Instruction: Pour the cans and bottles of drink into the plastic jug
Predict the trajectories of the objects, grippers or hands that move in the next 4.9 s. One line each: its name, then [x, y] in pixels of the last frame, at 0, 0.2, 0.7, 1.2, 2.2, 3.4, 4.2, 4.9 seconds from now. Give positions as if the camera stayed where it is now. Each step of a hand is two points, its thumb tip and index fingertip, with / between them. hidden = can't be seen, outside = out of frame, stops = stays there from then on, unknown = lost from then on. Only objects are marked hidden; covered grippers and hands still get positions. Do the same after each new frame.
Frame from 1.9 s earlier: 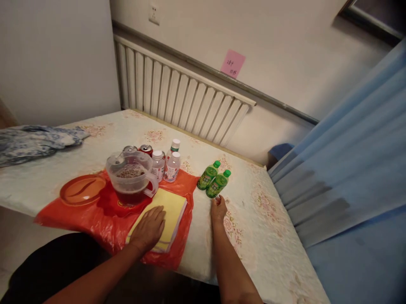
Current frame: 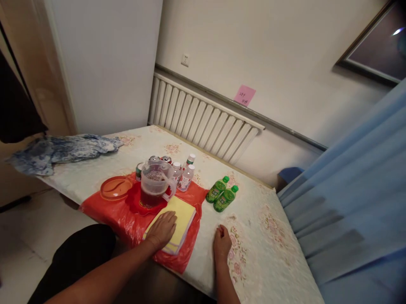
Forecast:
clear bottle with pink fruit label: [186, 179] [186, 179] [186, 179] [186, 179] [186, 179] [186, 179] [189, 177] [194, 199]
white bottle cap: [192, 167] [192, 167] [192, 167] [192, 167] [192, 167] [192, 167] [189, 169] [202, 186]
left hand: [173, 224]/[177, 220] [174, 224]/[177, 220] [173, 224]/[177, 220] [173, 224]/[177, 220] [173, 224]/[177, 221] [176, 216]/[181, 214] [176, 217]/[181, 215] [181, 221]/[181, 200]
right hand: [220, 230]/[219, 226] [219, 234]/[218, 230] [218, 238]/[217, 234] [217, 238]/[217, 234] [217, 238]/[217, 234] [208, 207]/[210, 204] [188, 173]/[189, 167] [200, 191]/[198, 186]

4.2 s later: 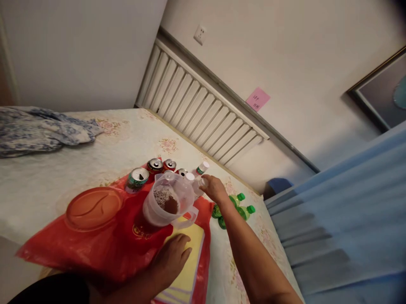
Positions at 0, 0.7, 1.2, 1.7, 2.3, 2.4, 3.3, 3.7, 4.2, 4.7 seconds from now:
clear plastic jug with handle: [165, 203] [165, 203] [165, 203] [165, 203] [166, 205] [165, 204] [219, 220] [225, 241] [220, 240] [218, 239]
clear bottle with pink fruit label: [197, 188] [214, 227] [203, 252] [193, 257] [183, 266] [182, 265] [172, 226] [167, 214] stops
white bottle cap: [203, 182] [237, 218] [223, 245] hidden hidden hidden [183, 247] stops
left hand: [187, 247]/[191, 243] [193, 254]/[192, 223] [190, 274]/[197, 243] [176, 290]/[186, 249] outside/[181, 256] outside/[179, 257] [159, 255]/[171, 223] [158, 235]/[165, 211] stops
right hand: [200, 186]/[201, 177] [230, 222]/[226, 214] [215, 251]/[214, 234] [193, 251]/[190, 238] [196, 210]/[189, 224] [194, 208]/[191, 223] [260, 209]/[266, 229] [266, 216]/[272, 242] [255, 212]/[263, 234] [249, 206]/[258, 225]

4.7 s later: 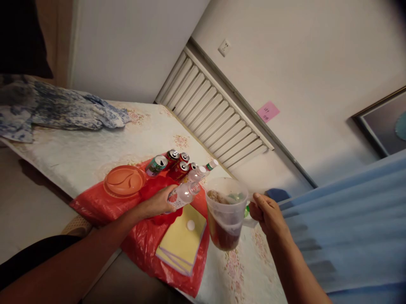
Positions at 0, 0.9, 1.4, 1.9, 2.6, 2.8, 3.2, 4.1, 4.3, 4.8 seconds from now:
clear plastic jug with handle: [226, 215] [225, 215] [226, 216] [227, 216] [228, 217] [229, 217] [225, 217] [207, 204] [199, 196] [182, 184]
clear bottle with pink fruit label: [181, 196] [181, 196] [181, 196] [181, 197] [181, 197] [181, 197] [181, 198] [177, 178] [168, 167] [157, 163]
left hand: [172, 209]/[181, 191] [173, 208]/[180, 191] [173, 209]/[180, 193] [172, 208]/[180, 193] [173, 208]/[180, 194] [173, 208]/[180, 194] [173, 209]/[180, 195] [171, 192]/[173, 174] [166, 182]/[163, 165] [161, 176]/[155, 162]
right hand: [254, 192]/[259, 210] [248, 187]/[256, 202] [248, 187]/[257, 202] [249, 187]/[258, 202] [249, 187]/[258, 202] [248, 188]/[258, 202] [247, 191]/[256, 206] [247, 194]/[246, 208] [238, 190]/[237, 203] [213, 186]/[211, 200]

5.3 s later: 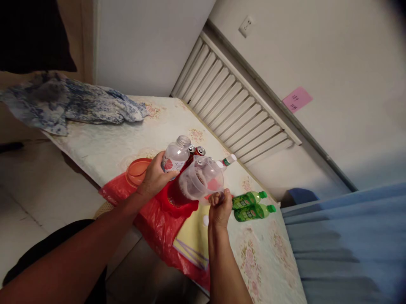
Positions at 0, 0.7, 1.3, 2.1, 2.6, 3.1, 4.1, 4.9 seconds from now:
clear bottle with pink fruit label: [175, 157] [177, 158] [173, 168] [199, 212] [215, 238] [215, 236] [218, 233] [231, 237]
white bottle cap: [206, 220] [206, 220] [210, 222] [254, 231] [253, 232] [246, 231] [245, 227] [262, 233]
left hand: [178, 171]/[172, 156] [178, 173]/[172, 156] [175, 184]/[169, 163] unknown
right hand: [226, 188]/[222, 200] [209, 218]/[214, 211] [207, 222]/[209, 219] [246, 234]/[242, 220] [245, 235]/[240, 223] [241, 228]/[241, 230] [230, 245]/[230, 223] [229, 242]/[232, 234]

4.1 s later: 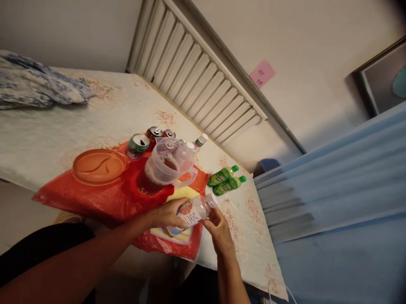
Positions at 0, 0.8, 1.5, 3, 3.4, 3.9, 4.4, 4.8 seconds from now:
clear bottle with pink fruit label: [192, 212] [206, 212] [236, 206] [234, 195] stops
white bottle cap: [213, 201] [229, 202] [253, 202] [248, 188] stops
left hand: [186, 226]/[194, 206] [189, 222]/[193, 202] [190, 224]/[195, 214] [190, 224]/[194, 216] [191, 224]/[194, 216] [190, 223]/[194, 216] [189, 223]/[193, 216] [184, 223]/[190, 219]
right hand: [203, 220]/[204, 201] [204, 218]/[207, 209] [235, 207]/[238, 206] [225, 199]/[230, 198] [225, 198]/[230, 198] [225, 199]/[230, 198] [225, 199]/[230, 197] [225, 206]/[229, 203]

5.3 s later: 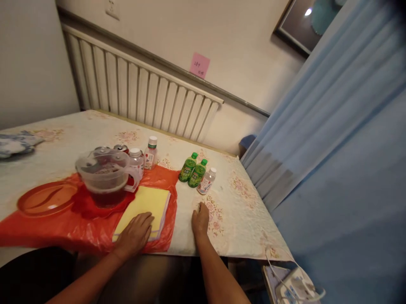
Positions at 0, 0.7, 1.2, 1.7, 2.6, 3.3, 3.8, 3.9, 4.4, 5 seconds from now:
left hand: [148, 226]/[154, 218] [153, 213]/[156, 201] [157, 206]/[153, 195] [165, 204]/[165, 194] [158, 203]/[155, 193] [157, 214]/[156, 202] [151, 221]/[152, 208] [148, 223]/[149, 210] [142, 225]/[143, 213] [143, 226]/[143, 213]
right hand: [197, 212]/[200, 203] [195, 216]/[194, 210] stops

